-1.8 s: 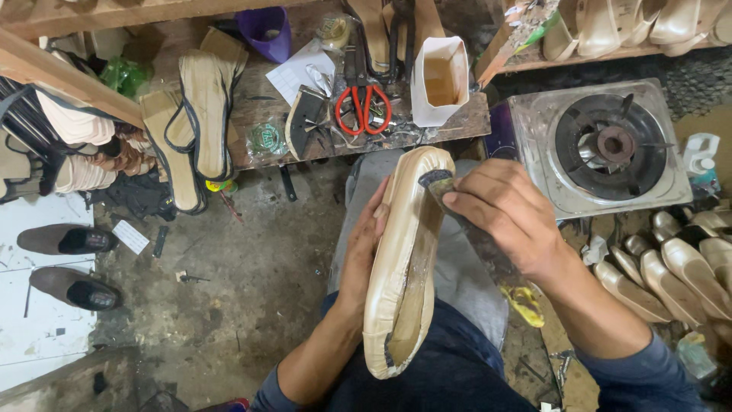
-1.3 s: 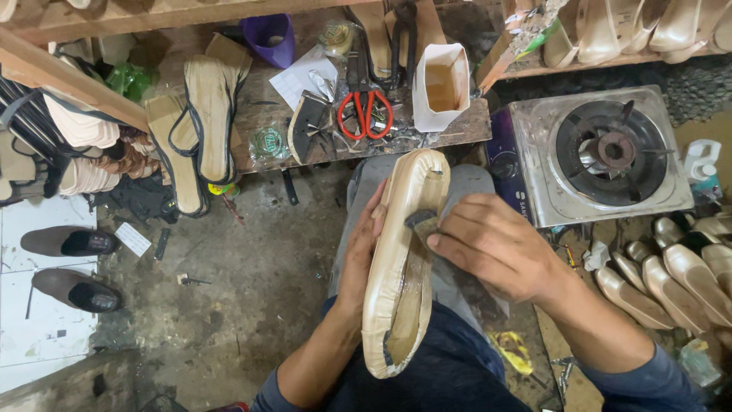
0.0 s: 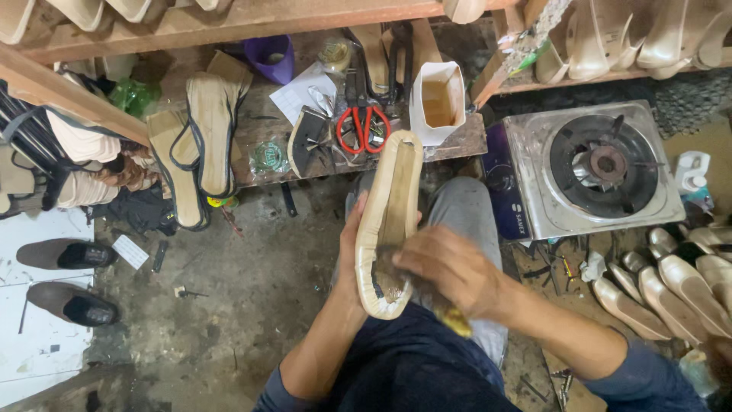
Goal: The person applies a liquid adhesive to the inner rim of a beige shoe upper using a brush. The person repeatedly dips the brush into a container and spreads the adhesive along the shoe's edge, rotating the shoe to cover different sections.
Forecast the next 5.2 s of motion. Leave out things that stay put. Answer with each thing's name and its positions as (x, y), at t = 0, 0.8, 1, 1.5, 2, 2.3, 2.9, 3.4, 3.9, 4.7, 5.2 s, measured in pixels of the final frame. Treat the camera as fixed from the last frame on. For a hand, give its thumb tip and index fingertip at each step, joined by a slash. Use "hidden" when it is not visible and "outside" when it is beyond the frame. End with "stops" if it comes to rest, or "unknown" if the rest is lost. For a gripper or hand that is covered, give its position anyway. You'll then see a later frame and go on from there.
beige shoe upper on last: (389, 224) (400, 232) (399, 229) (418, 248) (418, 244) (460, 237) (460, 188) outside outside outside outside
beige shoe upper on last: (463, 9) (463, 9) (463, 9) (463, 9) (463, 9) (463, 9) (463, 9) (463, 9) (463, 9) (489, 86) (470, 263)
dark glue brush with yellow end: (426, 293) (424, 323) (468, 286) (495, 252) (500, 334) (534, 187) (572, 190) (525, 191) (511, 190) (590, 217) (574, 266)
left hand: (358, 196)/(404, 200) (369, 199)/(406, 184) (366, 195)/(411, 189) (372, 217)/(388, 182) (376, 205)/(397, 174) (412, 242)/(388, 180) (399, 265)/(374, 209) outside outside (411, 121)/(425, 107) (438, 278)/(415, 206)
right hand: (408, 277)/(401, 251) (418, 295)/(410, 275) (435, 291)/(426, 273) (462, 227)/(460, 211) (443, 297)/(441, 281) (507, 182)/(521, 149) (539, 177)/(531, 149) (490, 200)/(515, 152) (477, 199)/(497, 154) (535, 215)/(608, 187) (519, 306)/(597, 232)

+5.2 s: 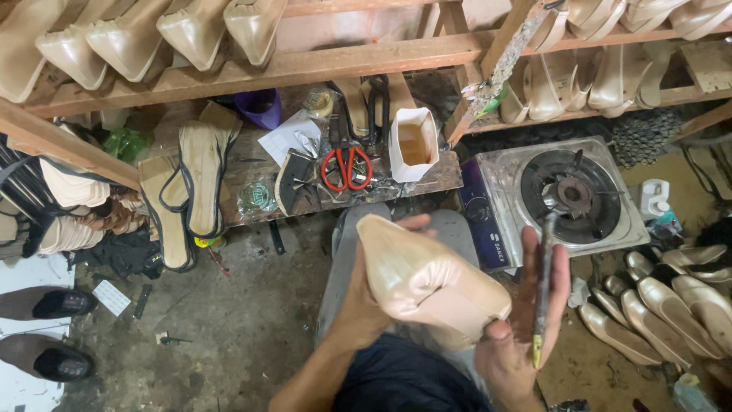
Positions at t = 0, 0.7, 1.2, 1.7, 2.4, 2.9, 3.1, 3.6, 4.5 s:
beige shoe upper on last: (432, 284) (377, 289) (365, 294) (358, 280) (368, 276) (374, 285) (373, 284) (370, 281) (372, 275)
dark glue brush with yellow end: (543, 288) (500, 131) (418, 129) (449, 124) (474, 256) (476, 270) (472, 274) (471, 285) (468, 315)
left hand: (419, 307)/(395, 238) (351, 268)/(405, 253) (361, 275)/(413, 279) (353, 266)/(402, 267) (354, 261)/(409, 263) (358, 265)/(408, 262) (357, 266)/(406, 261) (359, 266)/(405, 260) (359, 268)/(393, 249)
right hand: (496, 329)/(562, 256) (462, 139)/(462, 138) (416, 148)/(426, 143) (441, 149)/(456, 144) (432, 247)/(434, 227) (440, 252)/(434, 232) (441, 253)/(434, 234) (441, 274)/(433, 241) (428, 297)/(423, 258)

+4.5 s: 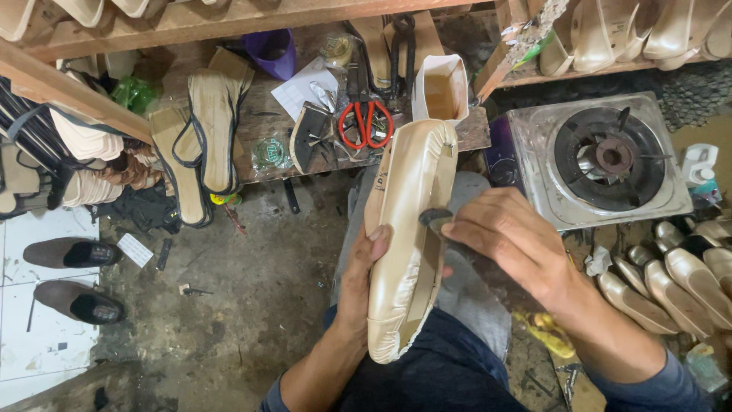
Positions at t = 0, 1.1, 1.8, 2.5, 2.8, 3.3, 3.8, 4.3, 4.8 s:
beige shoe upper on last: (409, 240) (404, 231) (399, 228) (413, 221) (412, 221) (405, 214) (401, 207) (398, 205) (391, 214)
dark glue brush with yellow end: (498, 284) (484, 80) (475, 79) (522, 231) (527, 214) (491, 253) (489, 244) (471, 280) (491, 68)
left hand: (379, 231)/(414, 211) (367, 227)/(416, 214) (360, 223)/(408, 212) (377, 225)/(413, 207) (379, 228)/(411, 202) (372, 219)/(405, 201) (372, 212)/(393, 188) (371, 212)/(389, 185) (357, 219)/(350, 182)
right hand: (453, 263)/(451, 222) (461, 102)/(466, 93) (462, 109)/(480, 98) (463, 219)/(465, 195) (464, 206)/(465, 184) (451, 241)/(442, 221) (449, 236)/(441, 213) (437, 267)/(426, 224) (465, 95)/(479, 92)

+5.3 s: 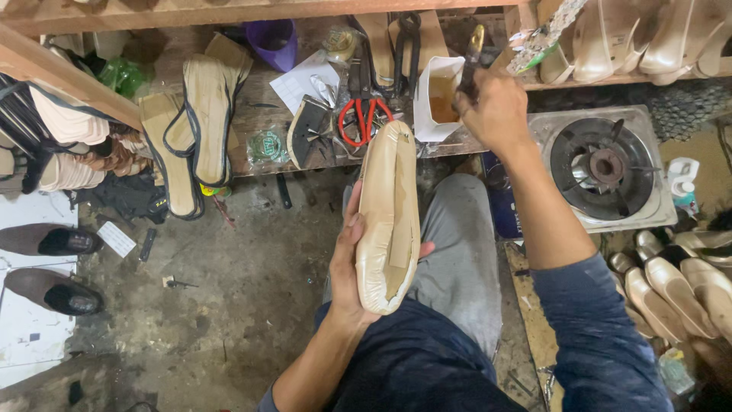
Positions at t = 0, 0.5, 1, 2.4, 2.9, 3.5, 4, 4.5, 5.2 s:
beige shoe upper on last: (388, 217) (406, 205) (411, 204) (413, 207) (412, 207) (412, 209) (413, 210) (412, 212) (395, 236)
dark glue brush with yellow end: (470, 66) (527, 166) (499, 217) (482, 303) (475, 297) (479, 313) (472, 319) (481, 266) (449, 83)
left hand: (355, 222)/(365, 182) (370, 205)/(380, 165) (382, 211)/(382, 163) (383, 208)/(386, 165) (384, 201)/(389, 162) (384, 202)/(392, 165) (385, 203)/(392, 166) (385, 205)/(393, 171) (363, 273)/(373, 210)
right hand: (459, 104)/(471, 98) (468, 187)/(473, 167) (450, 225)/(450, 206) (453, 275)/(435, 247) (451, 279)/(431, 250) (447, 286)/(426, 258) (448, 287)/(428, 259) (441, 276)/(431, 245) (443, 106)/(451, 97)

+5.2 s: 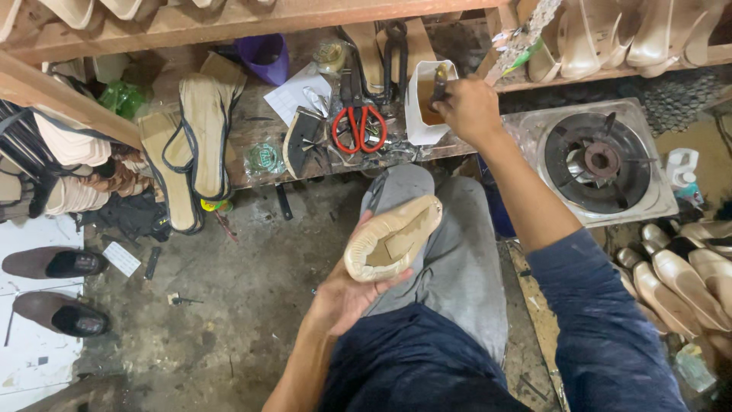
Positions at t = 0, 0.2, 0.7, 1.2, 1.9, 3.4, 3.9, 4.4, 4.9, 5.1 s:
beige shoe upper on last: (392, 238) (385, 234) (406, 234) (434, 218) (429, 222) (429, 224) (432, 227) (429, 239) (425, 244) (427, 248)
dark glue brush with yellow end: (439, 87) (437, 81) (513, 94) (544, 297) (557, 269) (542, 315) (536, 305) (530, 300) (527, 305) (526, 295)
left hand: (362, 276)/(369, 214) (390, 276)/(354, 216) (422, 276)/(383, 218) (458, 272)/(407, 239) (459, 275)/(411, 237) (459, 276)/(408, 228) (454, 281)/(407, 217) (454, 286)/(406, 209) (452, 294)/(410, 207) (452, 294)/(411, 207)
right hand: (435, 110)/(442, 100) (438, 107)/(446, 95) (476, 129)/(471, 118) (470, 269)/(480, 248) (475, 272)/(481, 253) (465, 277)/(467, 258) (468, 262)/(465, 248) (460, 263)/(458, 248) (457, 264)/(455, 248) (461, 260)/(456, 244)

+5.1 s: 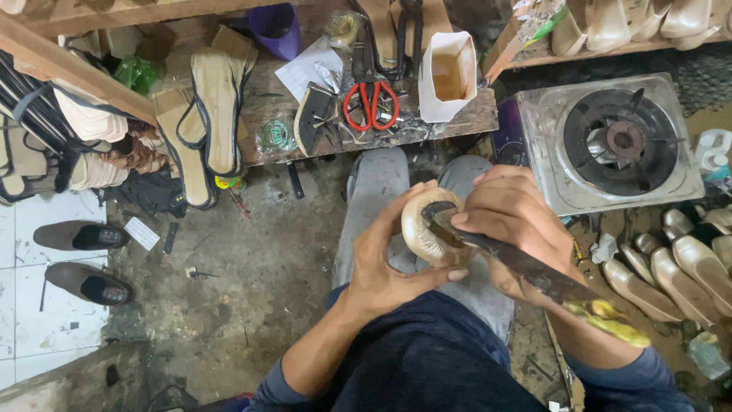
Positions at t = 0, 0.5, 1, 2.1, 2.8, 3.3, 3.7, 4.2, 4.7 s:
beige shoe upper on last: (436, 225) (431, 224) (430, 228) (412, 245) (413, 260) (420, 254) (391, 231) (399, 247) (407, 233)
dark glue brush with yellow end: (533, 272) (527, 285) (522, 296) (640, 239) (475, 190) (469, 159) (512, 143) (462, 67) (488, 65)
left hand: (459, 271)/(421, 184) (456, 271)/(420, 182) (455, 272)/(420, 184) (371, 224)/(405, 169) (362, 231)/(411, 188) (379, 228)/(417, 187) (331, 187)/(379, 160) (338, 195)/(398, 174) (360, 208)/(379, 162)
right hand: (469, 237)/(464, 220) (466, 261)/(457, 225) (462, 266)/(456, 229) (554, 218)/(567, 192) (458, 214)/(447, 139) (449, 191)/(461, 106) (466, 179)/(522, 106) (453, 88)/(468, 82) (476, 87)/(489, 83)

